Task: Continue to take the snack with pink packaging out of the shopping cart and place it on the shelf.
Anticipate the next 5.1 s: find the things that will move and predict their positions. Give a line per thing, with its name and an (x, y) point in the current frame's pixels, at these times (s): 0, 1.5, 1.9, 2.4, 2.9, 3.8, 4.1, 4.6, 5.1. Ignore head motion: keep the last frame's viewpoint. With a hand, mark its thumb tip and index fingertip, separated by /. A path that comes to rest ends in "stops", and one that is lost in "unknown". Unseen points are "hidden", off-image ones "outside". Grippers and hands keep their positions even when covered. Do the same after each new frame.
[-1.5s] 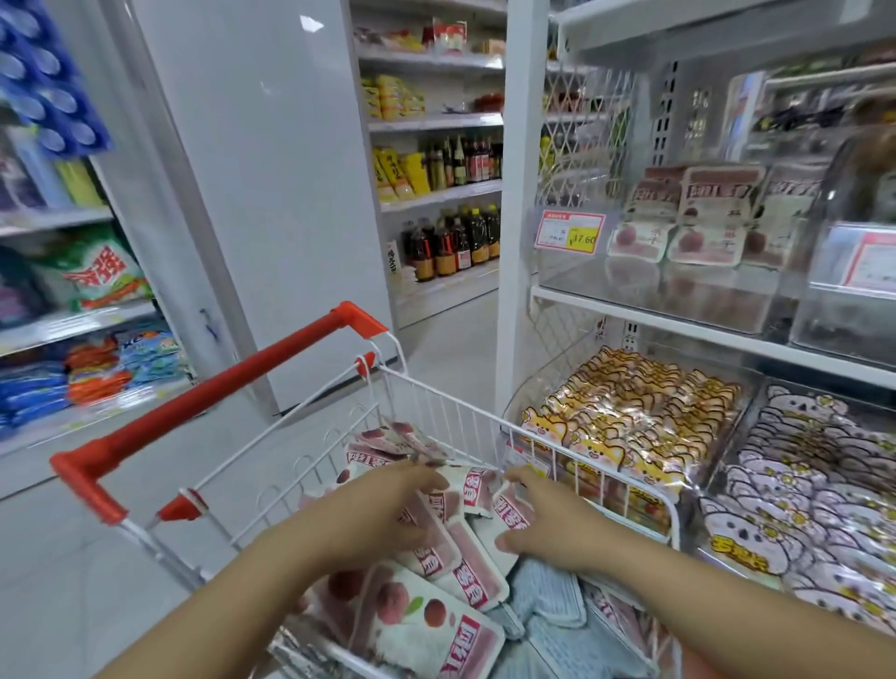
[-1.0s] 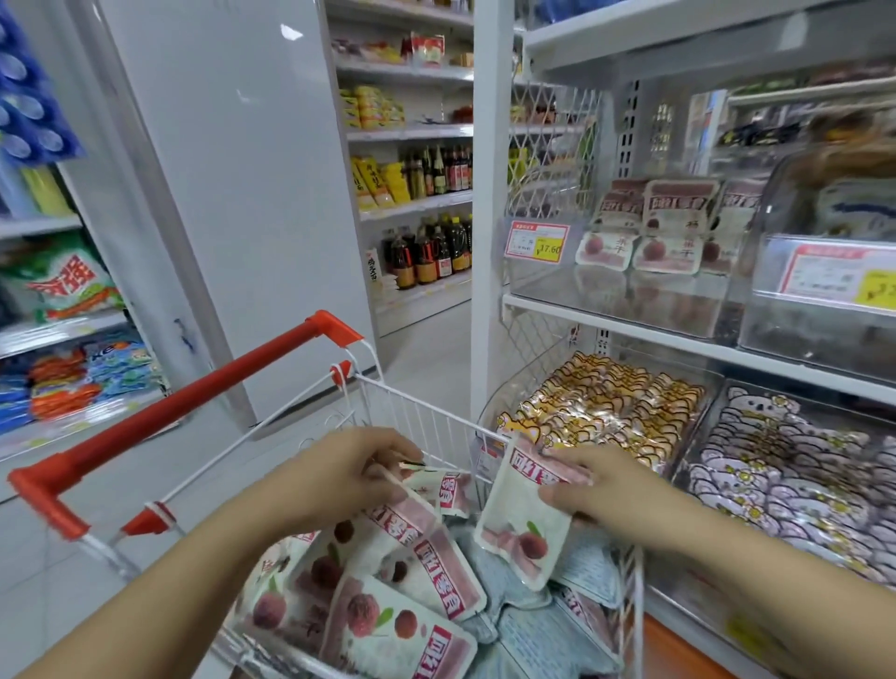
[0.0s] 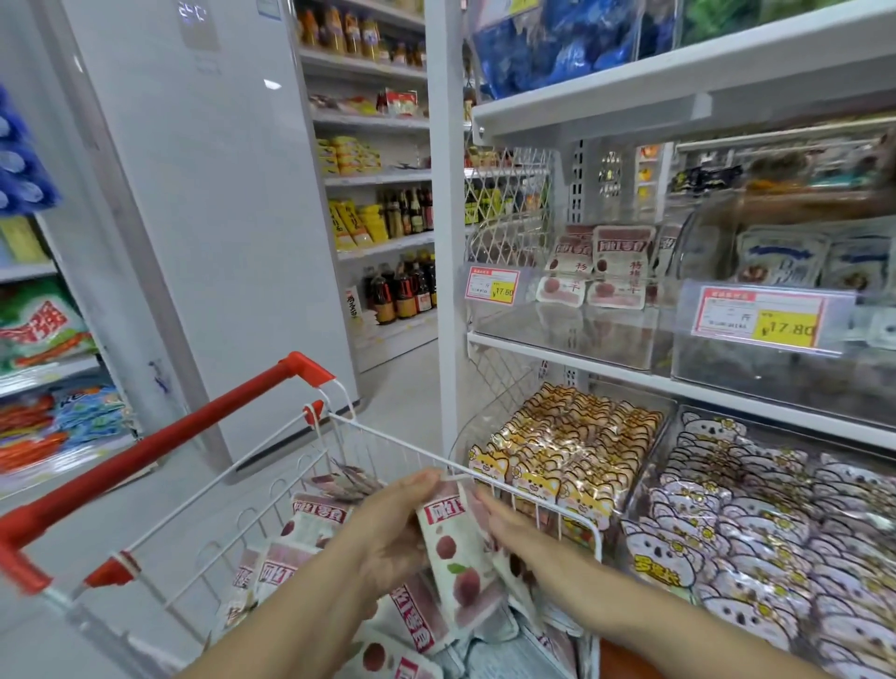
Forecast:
first bunch of pink-and-white bayberry snack packets: (466, 554) (567, 167) (627, 244) (663, 272) (668, 271) (666, 279) (665, 278) (655, 273) (656, 267)
left hand: (447, 483)/(460, 492) (568, 216)/(561, 172) (632, 262)/(614, 263) (663, 272)/(628, 301) (666, 279)/(643, 291) (659, 266)/(635, 303) (660, 260)/(630, 293) (629, 265)/(615, 270) unknown
right hand: (463, 512)/(461, 468) (564, 186)/(576, 111) (615, 241)/(626, 188) (663, 254)/(671, 235) (669, 243)/(650, 238) (673, 245)/(680, 241) (666, 245)/(660, 231) (635, 236)/(635, 234) (631, 229)/(640, 238)

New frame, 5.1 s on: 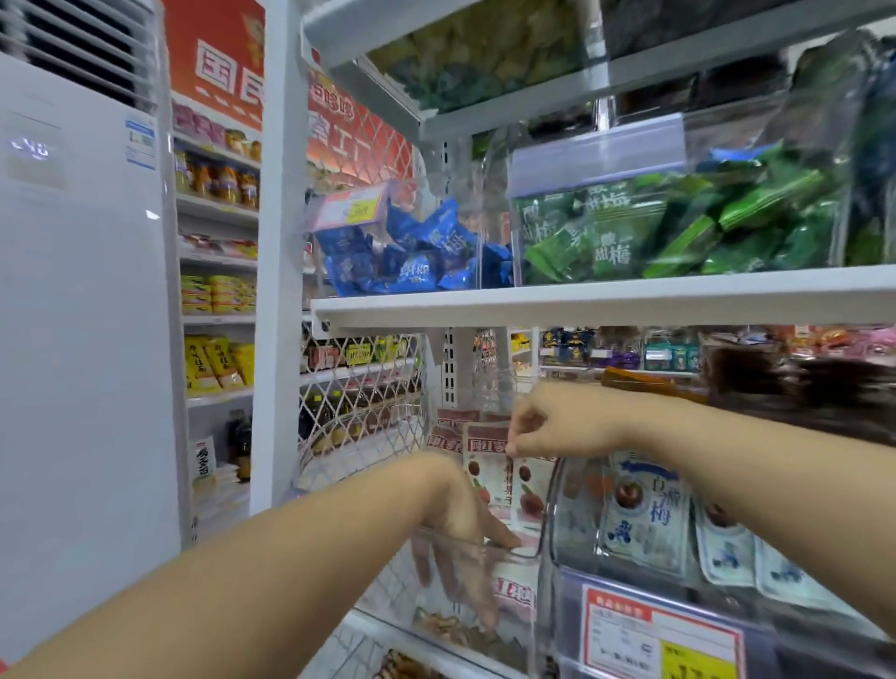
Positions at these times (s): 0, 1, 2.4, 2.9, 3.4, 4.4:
right hand: (498, 449)/(510, 456) (536, 435)/(549, 447) (373, 547)/(361, 544) outside outside outside

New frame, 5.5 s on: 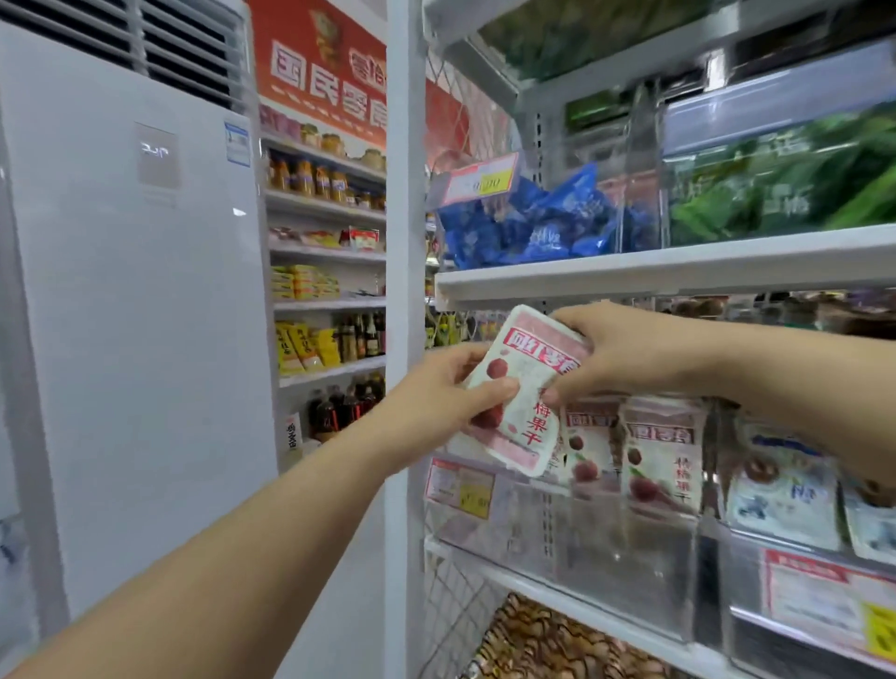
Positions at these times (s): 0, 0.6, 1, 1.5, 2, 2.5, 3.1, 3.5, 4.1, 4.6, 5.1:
second bunch of pink-and-white bayberry snack packets: (524, 389) (535, 449) (535, 452) (525, 442) (528, 446) (530, 444) (533, 444) (529, 444) (543, 443) (543, 451) (542, 453)
left hand: (516, 385)/(523, 367) (528, 445)/(517, 450) (518, 455)/(505, 454) (536, 499)/(547, 468) (535, 505)/(546, 468) (540, 512)/(549, 462) (544, 502)/(552, 457) (542, 501)/(549, 445) (546, 485)/(542, 440) (559, 502)/(556, 469) (555, 503)/(554, 467)
right hand: (545, 410)/(531, 368) (551, 451)/(532, 425) (549, 449)/(535, 427) (560, 430)/(538, 412) (556, 414)/(535, 411) (579, 411)/(548, 401) (572, 421)/(547, 413) (575, 427)/(547, 416) (579, 426)/(558, 420) (567, 426)/(532, 422) (586, 436)/(556, 430)

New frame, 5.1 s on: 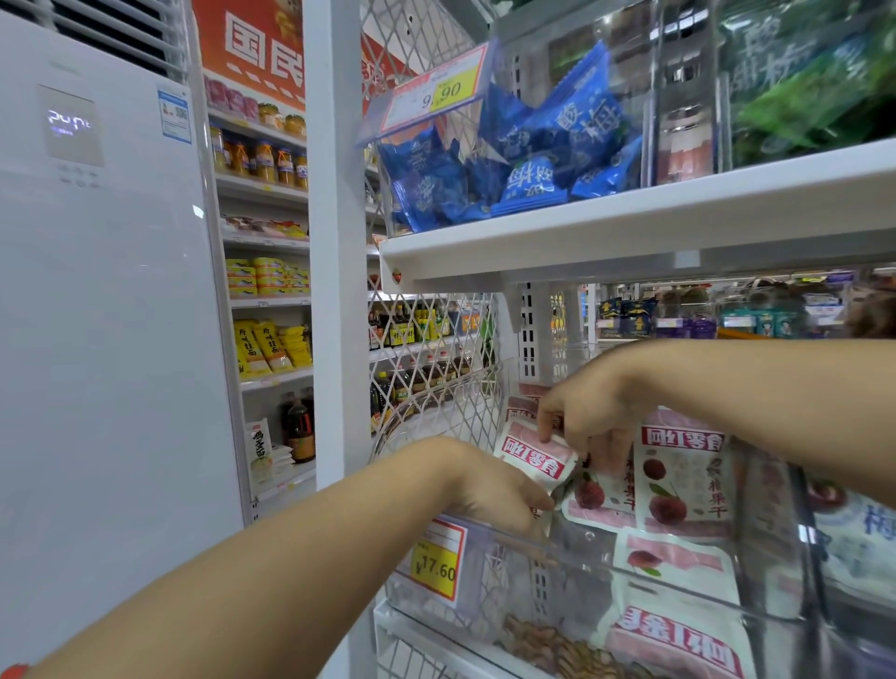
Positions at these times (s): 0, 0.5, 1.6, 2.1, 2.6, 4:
first bunch of pink-and-white bayberry snack packets: (682, 476) (682, 476) (682, 476) (682, 476) (684, 543) (696, 503)
second bunch of pink-and-white bayberry snack packets: (532, 476) (527, 478) (528, 476) (534, 466) (538, 457) (521, 464)
left hand: (550, 547)/(547, 492) (543, 561)/(539, 487) (535, 500)/(538, 482) (588, 581)/(570, 575) (668, 605)/(645, 568) (525, 556)/(555, 497)
right hand: (587, 452)/(548, 443) (573, 451)/(547, 458) (561, 463)/(500, 419) (633, 521)/(603, 500) (693, 546)/(664, 518) (652, 491)/(600, 456)

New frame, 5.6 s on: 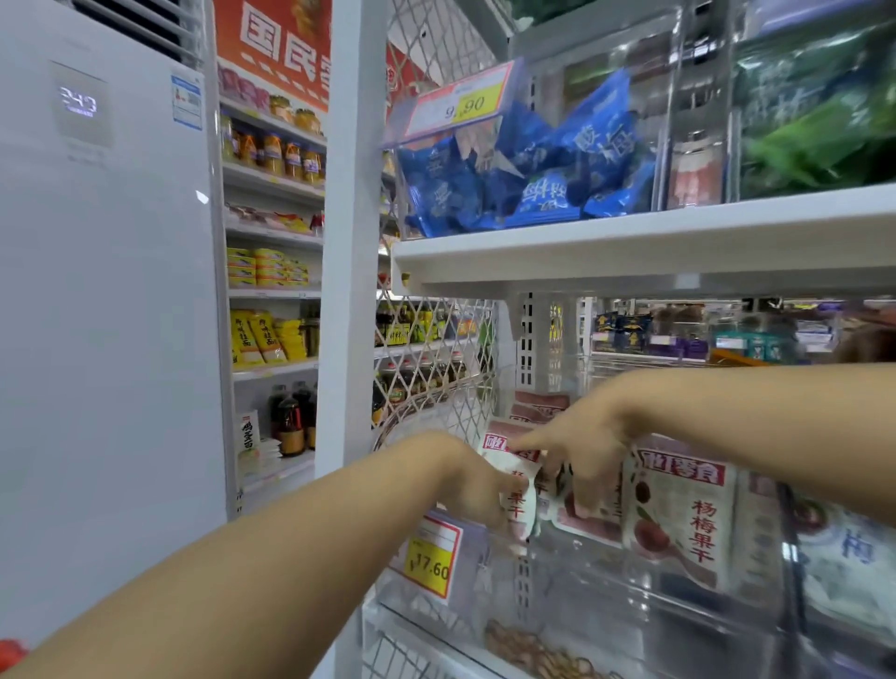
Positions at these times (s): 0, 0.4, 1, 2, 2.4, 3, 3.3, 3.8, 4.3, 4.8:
second bunch of pink-and-white bayberry snack packets: hidden (518, 486) (511, 471) (525, 546) stops

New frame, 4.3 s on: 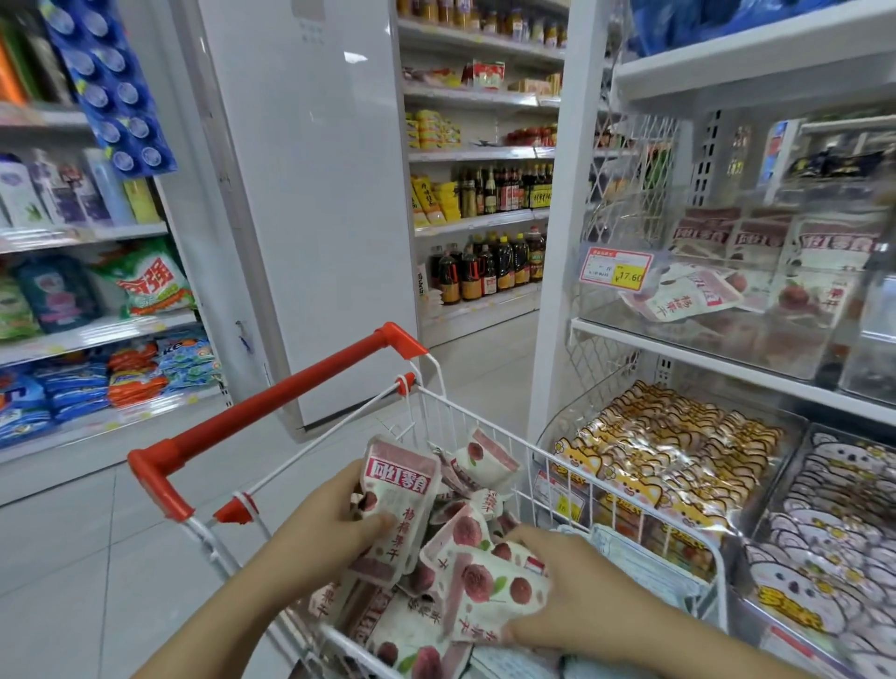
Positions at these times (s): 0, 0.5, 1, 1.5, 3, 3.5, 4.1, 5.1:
third bunch of pink-and-white bayberry snack packets: (462, 560) (584, 571) (567, 571) (587, 565) (594, 555) (600, 552) (628, 528) (766, 192)
left hand: (392, 519)/(404, 477) (564, 528)/(578, 515) (554, 558)/(564, 527) (558, 568)/(582, 501) (609, 594)/(539, 483) (624, 600)/(581, 488) (643, 588)/(619, 474) (751, 245)/(751, 198)
right hand: (500, 642)/(479, 566) (645, 605)/(596, 516) (601, 601)/(599, 476) (603, 573)/(582, 474) (664, 603)/(591, 491) (595, 615)/(584, 502) (638, 587)/(638, 510) (771, 208)/(813, 159)

